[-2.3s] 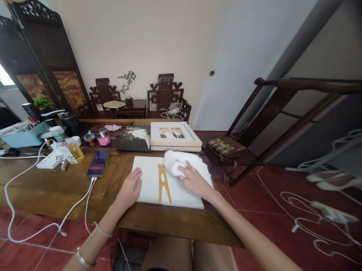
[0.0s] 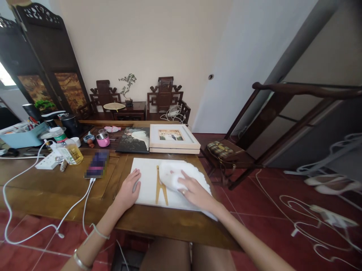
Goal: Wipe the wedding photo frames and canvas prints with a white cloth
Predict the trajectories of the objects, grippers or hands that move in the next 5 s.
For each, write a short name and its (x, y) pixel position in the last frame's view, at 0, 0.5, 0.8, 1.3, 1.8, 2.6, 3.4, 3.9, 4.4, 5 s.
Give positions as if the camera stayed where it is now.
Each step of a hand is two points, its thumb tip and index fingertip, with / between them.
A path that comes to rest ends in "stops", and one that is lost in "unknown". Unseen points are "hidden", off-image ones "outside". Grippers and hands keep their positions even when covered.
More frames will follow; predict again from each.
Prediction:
white cloth: (182, 181) (177, 202) (170, 172) (168, 197) (164, 165) (166, 166) (152, 162) (182, 166) (187, 182) (190, 195)
right hand: (183, 190)/(176, 191) (180, 229)/(167, 227) (170, 185)/(161, 186) (166, 224)/(155, 219) (154, 176)/(149, 171) (153, 176)/(149, 172) (145, 166)/(141, 169) (179, 172)/(173, 172) (192, 194)/(182, 191) (199, 214)/(185, 212)

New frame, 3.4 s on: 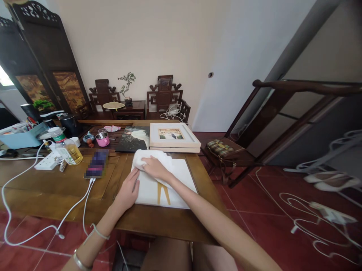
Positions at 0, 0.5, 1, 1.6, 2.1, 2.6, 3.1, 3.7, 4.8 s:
white cloth: (152, 162) (182, 166) (187, 181) (191, 195) (182, 165) (195, 200) (182, 163) (190, 191) (184, 173)
right hand: (145, 165)/(141, 168) (179, 172)/(173, 172) (193, 193)/(183, 190) (200, 214)/(186, 212) (182, 173)/(175, 172) (203, 221)/(188, 218) (180, 171)/(175, 173) (202, 207)/(191, 204) (186, 182)/(180, 183)

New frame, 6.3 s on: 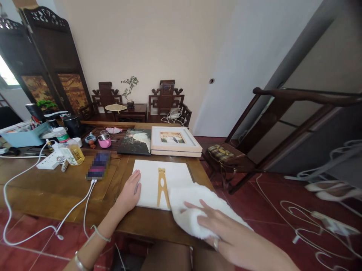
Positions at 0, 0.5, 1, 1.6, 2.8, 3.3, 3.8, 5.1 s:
white cloth: (202, 211) (177, 170) (173, 197) (163, 194) (163, 176) (167, 164) (195, 208) (180, 163)
right hand: (208, 234)/(196, 232) (166, 178)/(161, 178) (169, 212)/(162, 210) (155, 217)/(147, 213) (161, 189)/(157, 190) (159, 166)/(157, 169) (201, 231)/(193, 229) (191, 176)/(174, 172)

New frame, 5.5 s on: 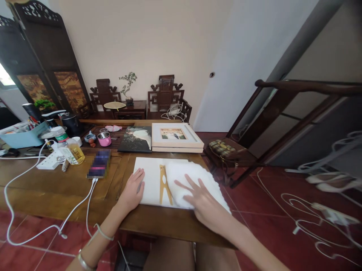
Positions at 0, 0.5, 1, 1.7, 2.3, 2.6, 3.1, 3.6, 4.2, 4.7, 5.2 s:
white cloth: (193, 186) (186, 166) (203, 212) (187, 165) (189, 174) (177, 183) (180, 167) (178, 198) (165, 195) (152, 163) (170, 176)
right hand: (204, 209)/(184, 206) (191, 183)/(177, 179) (223, 245)/(199, 242) (187, 180)/(175, 178) (187, 189)/(175, 185) (174, 202)/(161, 196) (179, 181)/(168, 177) (193, 223)/(176, 221) (170, 217)/(158, 221) (142, 164)/(140, 163) unknown

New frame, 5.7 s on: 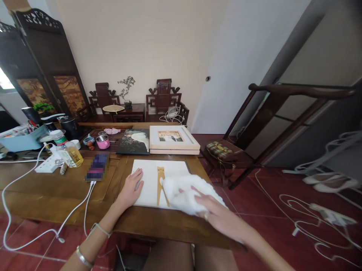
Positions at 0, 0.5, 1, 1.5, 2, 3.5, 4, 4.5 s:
white cloth: (190, 193) (178, 183) (174, 167) (185, 186) (191, 193) (162, 195) (167, 170) (170, 181)
left hand: (143, 181)/(146, 173) (143, 182)/(145, 173) (143, 181)/(145, 173) (142, 182)/(145, 173) (142, 182)/(145, 173) (136, 176)/(139, 167) (140, 177)/(142, 169) (141, 179)/(144, 172)
right hand: (199, 212)/(185, 204) (174, 198)/(161, 195) (171, 175)/(165, 177) (192, 201)/(181, 201) (199, 217)/(188, 217) (161, 217)/(151, 217) (157, 180)/(151, 177) (165, 191)/(160, 193)

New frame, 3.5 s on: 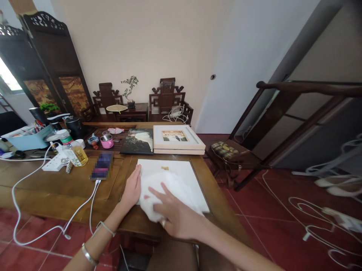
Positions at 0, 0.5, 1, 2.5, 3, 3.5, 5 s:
white cloth: (166, 195) (171, 169) (174, 181) (160, 193) (237, 186) (205, 193) (193, 192)
white couple photo print with wooden stand: (171, 184) (171, 184) (171, 184) (156, 185) (185, 179) (158, 195) hidden
left hand: (140, 175)/(143, 166) (144, 176)/(146, 168) (145, 178)/(148, 171) (128, 168)/(126, 161) (144, 194)/(132, 184) (140, 190)/(144, 187) (140, 150)/(136, 152)
right hand: (166, 217)/(156, 216) (161, 180)/(155, 176) (170, 191)/(165, 193) (148, 234)/(141, 194) (215, 171)/(224, 162) (188, 166)/(184, 167) unknown

